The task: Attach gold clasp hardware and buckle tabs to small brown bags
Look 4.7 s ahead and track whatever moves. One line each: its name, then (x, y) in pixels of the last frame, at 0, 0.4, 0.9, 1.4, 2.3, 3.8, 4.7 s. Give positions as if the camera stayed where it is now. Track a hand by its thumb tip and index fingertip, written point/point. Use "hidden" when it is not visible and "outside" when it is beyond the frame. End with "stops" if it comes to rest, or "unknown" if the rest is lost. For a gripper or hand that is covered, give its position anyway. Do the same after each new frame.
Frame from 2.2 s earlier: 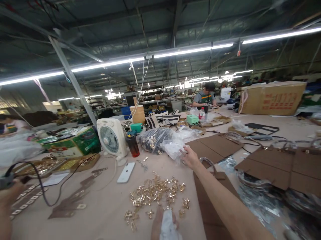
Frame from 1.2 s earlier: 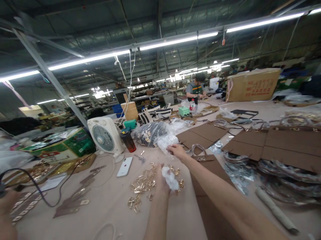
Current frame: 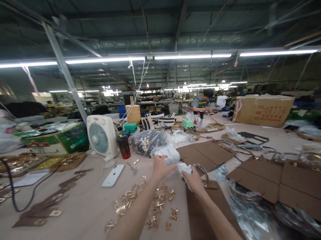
crumpled white wrapping: (185, 171) (171, 162) hidden hidden hidden hidden hidden
small brown bag: (213, 212) (213, 212) (213, 212) (213, 212) outside outside outside
left hand: (174, 168)/(168, 158) (162, 159)/(166, 158) (162, 157)/(165, 157) (166, 164)/(170, 158) (170, 158)/(169, 152) outside outside
right hand: (184, 170)/(186, 167) (171, 165)/(172, 163) (163, 159)/(161, 158) unknown

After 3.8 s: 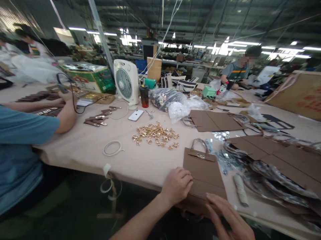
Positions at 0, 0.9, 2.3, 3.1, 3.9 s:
gold clasp: hidden (171, 147) (208, 166) (209, 168) (207, 169)
left hand: (193, 185)/(193, 181) (187, 179)/(190, 179) (208, 167)/(211, 165) (210, 172)/(209, 167) (206, 170)/(208, 168)
right hand: (211, 212)/(206, 199) (172, 150)/(170, 149) (213, 172)/(208, 167) (212, 170)/(209, 170) (211, 173)/(210, 174)

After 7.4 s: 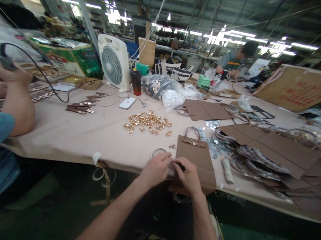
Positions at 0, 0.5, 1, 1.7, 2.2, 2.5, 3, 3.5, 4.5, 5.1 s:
thin tape roll: (159, 155) (160, 156) (138, 149) (112, 140) stops
gold clasp: (173, 146) (173, 146) (173, 146) (173, 146) (186, 145) (201, 152) (202, 153) (201, 153) (199, 150) (205, 152)
left hand: (166, 166)/(174, 162) (170, 166)/(172, 169) (125, 127)/(126, 124) (139, 136)/(139, 125) (192, 145)/(191, 145) (203, 149)/(202, 149) (203, 152)/(200, 152) (202, 151)/(199, 152) (200, 147)/(197, 150) (207, 156)/(201, 147)
right hand: (174, 164)/(172, 164) (173, 167)/(171, 169) (207, 155)/(207, 155) (210, 155)/(210, 156) (212, 155)/(209, 155) (211, 156)/(208, 154) (209, 156)/(207, 156) (207, 155)/(206, 151) (202, 153)/(201, 149) (211, 151)/(209, 151)

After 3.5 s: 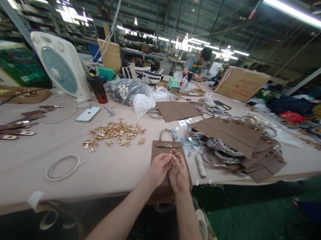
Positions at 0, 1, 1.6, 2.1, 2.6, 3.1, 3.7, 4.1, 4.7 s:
small brown bag: (168, 173) (168, 173) (168, 173) (168, 173) (168, 173) (165, 176) (164, 179) (164, 187) (164, 179)
gold clasp: (174, 157) (171, 153) (178, 154) (176, 151) (176, 156) (182, 157) (174, 151) (174, 158) (176, 155)
left hand: (172, 156)/(170, 157) (169, 152)/(168, 155) (177, 160)/(172, 151) (175, 159)/(174, 151) (167, 157)/(165, 147) (161, 147)/(157, 150) (155, 149)/(155, 146) (154, 149)/(155, 145) (161, 154)/(163, 155)
right hand: (176, 159)/(177, 155) (173, 157)/(172, 153) (181, 153)/(180, 153) (178, 157)/(179, 153) (177, 160)/(179, 157) (184, 158)/(184, 157) (174, 152)/(172, 150) (175, 159)/(172, 157) (177, 155)/(174, 154)

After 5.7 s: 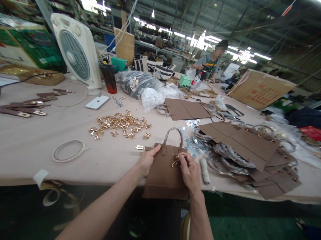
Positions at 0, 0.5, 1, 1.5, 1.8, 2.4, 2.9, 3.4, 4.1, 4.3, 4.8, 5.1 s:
small brown bag: (165, 172) (166, 172) (166, 172) (165, 172) (165, 171) (165, 172) (165, 172) (163, 173) (163, 179) (162, 178) (163, 174) (161, 172)
left hand: (161, 147)/(165, 147) (163, 147)/(165, 148) (163, 148)/(168, 149) (163, 148)/(168, 148) (163, 147)/(166, 146) (163, 147)/(165, 147) (164, 148)/(166, 148) (163, 147)/(166, 149) (157, 154)/(157, 152) (156, 153)/(156, 152) (157, 157)/(158, 155) (155, 152)/(159, 151)
right hand: (182, 156)/(178, 157) (183, 152)/(181, 156) (183, 154)/(180, 154) (180, 154)/(177, 154) (178, 158)/(176, 154) (176, 158)/(174, 153) (176, 157)/(173, 154) (174, 158)/(172, 155) (175, 149)/(173, 147) (155, 139)/(155, 137) (114, 137)/(105, 132) (94, 135)/(89, 134)

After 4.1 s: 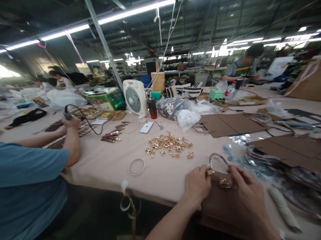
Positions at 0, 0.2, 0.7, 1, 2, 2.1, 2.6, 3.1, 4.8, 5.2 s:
small brown bag: (224, 203) (222, 202) (222, 197) (219, 195) (216, 197) (220, 195) (219, 199) (221, 197) (221, 196) hidden
gold clasp: hidden hidden hidden (150, 150) (211, 153) (223, 162) (221, 173) (215, 168) (201, 148) (174, 144)
left hand: (209, 174)/(208, 172) (208, 173)/(207, 171) (210, 177)/(210, 175) (207, 172)/(209, 170) (201, 159)/(203, 162) (201, 156)/(202, 156) (201, 159)/(204, 158) stops
right hand: (231, 170)/(227, 168) (208, 158)/(205, 157) (167, 156)/(160, 151) (154, 155)/(150, 153) (213, 154)/(208, 150) (227, 163)/(222, 159) (217, 175)/(219, 170) (214, 171)/(214, 168) (202, 150)/(200, 150) (174, 148)/(170, 149)

